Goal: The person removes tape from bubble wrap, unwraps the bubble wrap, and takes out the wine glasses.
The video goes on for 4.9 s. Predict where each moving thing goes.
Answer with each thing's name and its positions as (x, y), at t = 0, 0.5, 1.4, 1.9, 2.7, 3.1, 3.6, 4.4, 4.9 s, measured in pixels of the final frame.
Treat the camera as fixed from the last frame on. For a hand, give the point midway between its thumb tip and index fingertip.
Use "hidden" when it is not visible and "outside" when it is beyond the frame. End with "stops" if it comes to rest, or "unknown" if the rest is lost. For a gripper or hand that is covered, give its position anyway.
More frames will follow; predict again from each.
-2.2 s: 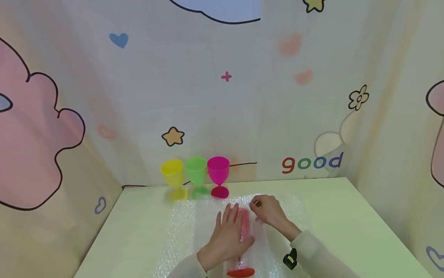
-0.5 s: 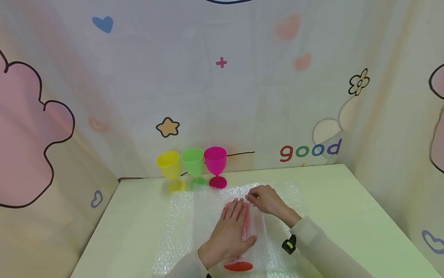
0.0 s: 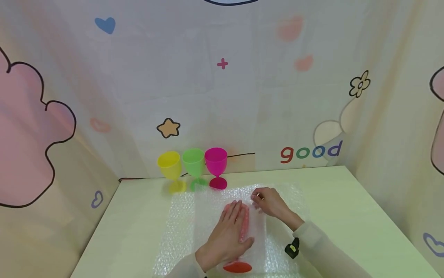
clear bubble wrap sheet: (237, 230) (237, 231) (238, 232) (240, 232) (241, 232) stops
left hand: (250, 216) (244, 217) (249, 216) (245, 216) (243, 215) (250, 214) (248, 216) (243, 215) (231, 216)
right hand: (252, 195) (257, 195) (248, 195) (256, 194) (259, 189) (257, 189) (258, 191) (259, 223) (260, 223)

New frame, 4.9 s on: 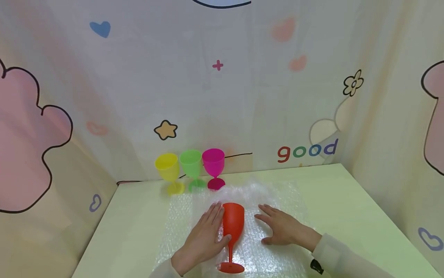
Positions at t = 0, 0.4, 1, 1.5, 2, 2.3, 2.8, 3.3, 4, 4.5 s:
red plastic wine glass: (232, 230) (232, 230) (232, 230) (232, 230) (232, 230) (232, 230) (232, 230) (232, 230) (235, 230) (228, 220)
clear bubble wrap sheet: (243, 231) (239, 230) (237, 229) stops
left hand: (229, 216) (216, 219) (201, 222) (193, 226) (191, 228) (192, 223) (211, 220) (231, 239) (238, 247) (233, 240)

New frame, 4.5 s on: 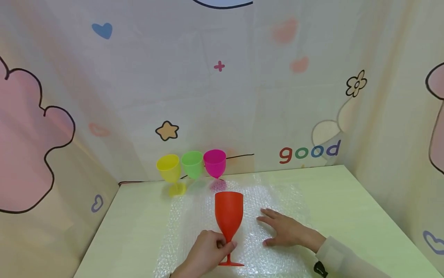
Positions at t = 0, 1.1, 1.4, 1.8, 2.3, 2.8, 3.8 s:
red plastic wine glass: (229, 222) (190, 200) (175, 192) (165, 189) (155, 188) (147, 190) (148, 190)
left hand: (235, 242) (202, 218) (190, 210) (179, 206) (171, 203) (165, 201) (164, 199)

